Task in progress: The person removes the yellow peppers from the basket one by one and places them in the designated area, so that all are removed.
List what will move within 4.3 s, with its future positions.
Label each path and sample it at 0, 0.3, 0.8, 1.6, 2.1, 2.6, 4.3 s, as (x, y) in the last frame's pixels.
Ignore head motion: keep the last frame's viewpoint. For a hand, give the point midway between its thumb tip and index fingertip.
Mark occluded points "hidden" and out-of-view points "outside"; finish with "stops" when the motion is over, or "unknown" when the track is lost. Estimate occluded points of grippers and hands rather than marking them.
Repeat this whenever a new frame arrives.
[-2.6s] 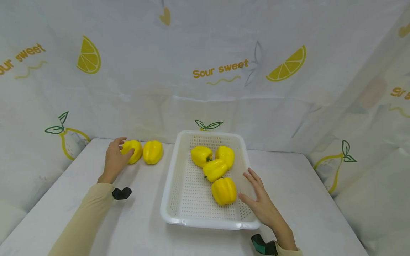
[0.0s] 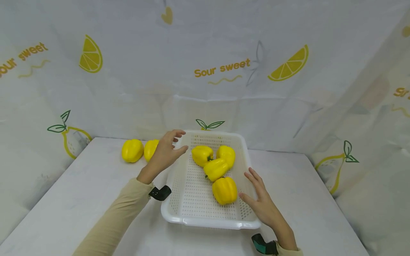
yellow bell pepper: (217, 169) (217, 169) (217, 169) (217, 169) (217, 169) (213, 171) (204, 177)
left hand: (191, 141) (197, 143) (206, 148) (217, 160) (220, 167) (219, 167) (214, 176)

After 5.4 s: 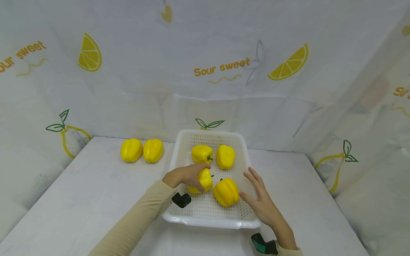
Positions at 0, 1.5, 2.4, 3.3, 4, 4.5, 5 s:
yellow bell pepper: (201, 181) (202, 166) (192, 155) (176, 149) (154, 146) (143, 145) (132, 145)
left hand: (213, 180) (211, 165) (201, 154) (183, 146) (160, 144) (147, 143) (137, 143)

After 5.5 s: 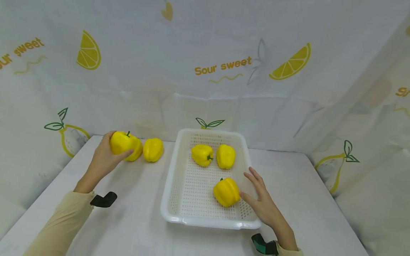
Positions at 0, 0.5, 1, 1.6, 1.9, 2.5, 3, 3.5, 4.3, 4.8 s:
yellow bell pepper: (122, 143) (113, 143) (110, 143) (106, 145) (107, 147) stops
left hand: (126, 141) (117, 139) (112, 138) (109, 140) (110, 141) (108, 148) (108, 150) (107, 149) (104, 147) (111, 143)

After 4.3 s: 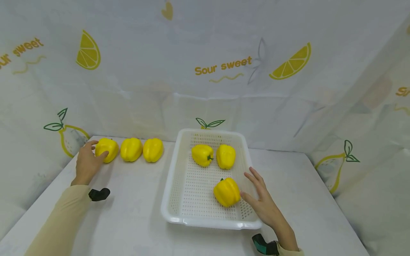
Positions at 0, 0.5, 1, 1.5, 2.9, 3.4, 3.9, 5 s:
left hand: (104, 147) (111, 143) (116, 144) (126, 143) (156, 142) (170, 143) (183, 144) (209, 153)

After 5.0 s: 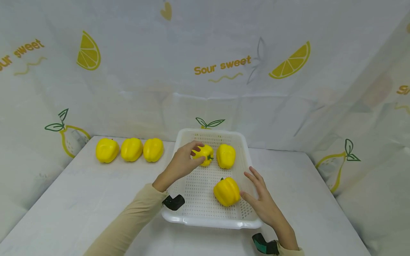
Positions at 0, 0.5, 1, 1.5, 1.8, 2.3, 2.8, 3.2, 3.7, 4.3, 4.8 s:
yellow bell pepper: (227, 192) (227, 192) (227, 192) (227, 192) (227, 192) (226, 194) (225, 194) (223, 193) (222, 192) (218, 187) (215, 189)
left hand: (209, 152) (218, 157) (227, 167) (231, 179) (231, 186) (227, 191) (228, 191) (226, 192) (226, 191) (227, 188) (222, 191)

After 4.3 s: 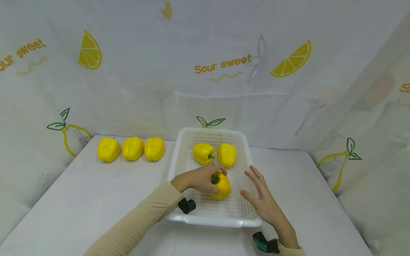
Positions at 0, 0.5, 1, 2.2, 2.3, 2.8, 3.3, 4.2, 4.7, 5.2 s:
yellow bell pepper: (219, 186) (216, 187) (214, 182) (214, 176) (214, 174) (207, 167) (199, 166) (173, 163) (165, 158) (160, 157)
left hand: (227, 186) (223, 189) (222, 185) (222, 178) (222, 176) (216, 167) (208, 164) (182, 159) (174, 155) (167, 153)

